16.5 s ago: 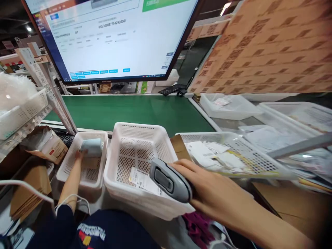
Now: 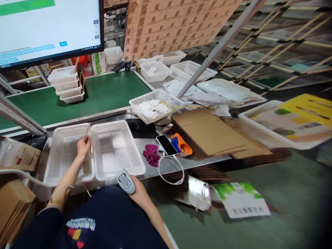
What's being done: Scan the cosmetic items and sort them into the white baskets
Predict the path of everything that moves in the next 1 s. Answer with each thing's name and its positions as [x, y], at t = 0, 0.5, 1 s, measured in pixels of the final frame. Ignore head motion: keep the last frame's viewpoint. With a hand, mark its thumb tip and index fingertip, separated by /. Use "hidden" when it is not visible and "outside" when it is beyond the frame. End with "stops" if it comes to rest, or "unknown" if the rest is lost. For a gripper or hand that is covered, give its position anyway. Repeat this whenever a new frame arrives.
gray handheld barcode scanner: [126, 182] [119, 162] [126, 169]
small clear cosmetic packet with label: hidden [110, 145] [122, 152]
left hand: [92, 139]/[91, 138] [105, 141]/[106, 140] [77, 138]/[78, 141]
right hand: [127, 189]/[123, 179] [125, 170]/[121, 161] [131, 177]/[127, 171]

